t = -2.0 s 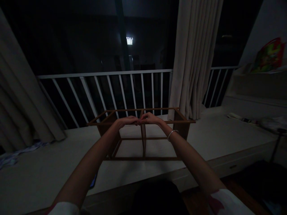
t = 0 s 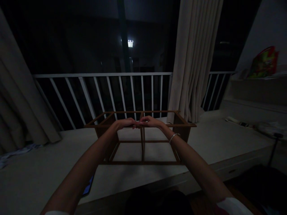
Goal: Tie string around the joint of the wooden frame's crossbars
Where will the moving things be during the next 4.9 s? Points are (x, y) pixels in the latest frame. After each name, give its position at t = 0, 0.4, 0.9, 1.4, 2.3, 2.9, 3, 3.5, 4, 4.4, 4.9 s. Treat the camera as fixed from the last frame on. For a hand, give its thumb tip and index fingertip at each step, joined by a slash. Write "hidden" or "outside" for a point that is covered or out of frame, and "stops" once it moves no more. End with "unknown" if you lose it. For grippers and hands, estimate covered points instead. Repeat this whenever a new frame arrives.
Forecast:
short thin silvery-white string: (139, 122) (139, 124) (141, 122) (144, 120) (143, 121) (143, 119) (143, 119) (143, 119) (143, 120) hidden hidden
left hand: (139, 124)/(135, 128) (140, 126)/(138, 129) (141, 125)/(139, 126) (144, 123)/(143, 126) (144, 124)/(144, 125) (144, 123)/(143, 121) (144, 123)/(144, 120) (142, 123)/(143, 123) (141, 123)/(140, 123) stops
right hand: (142, 124)/(140, 125) (142, 124)/(140, 125) (143, 123)/(141, 124) (145, 121)/(142, 122) (145, 120)/(143, 120) (144, 119)/(143, 120) (145, 119)/(143, 119) (146, 118)/(144, 118) (146, 118)/(144, 118) (144, 122)/(142, 121) (143, 126)/(141, 124)

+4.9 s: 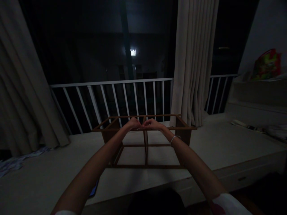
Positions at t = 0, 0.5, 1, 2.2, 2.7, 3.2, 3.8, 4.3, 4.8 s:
right hand: (145, 129)/(143, 127) (145, 128)/(144, 127) (145, 128)/(144, 128) (148, 122)/(145, 122) (148, 122)/(145, 121) (147, 121)/(147, 120) (146, 125)/(144, 124) stops

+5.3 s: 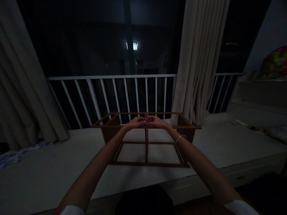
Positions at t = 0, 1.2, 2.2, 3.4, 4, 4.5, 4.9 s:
left hand: (146, 122)/(147, 121) (141, 123)/(141, 124) (140, 129)/(147, 125) (145, 124)/(146, 124) stops

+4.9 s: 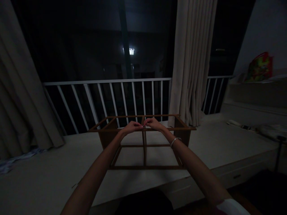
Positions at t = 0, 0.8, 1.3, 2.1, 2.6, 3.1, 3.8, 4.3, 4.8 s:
right hand: (146, 125)/(144, 126) (145, 124)/(143, 125) (144, 127)/(143, 126) (144, 127)/(142, 127) (144, 127)/(143, 127) (144, 127)/(143, 128) (145, 128)/(143, 128) (144, 129)/(144, 128) (149, 121)/(147, 120)

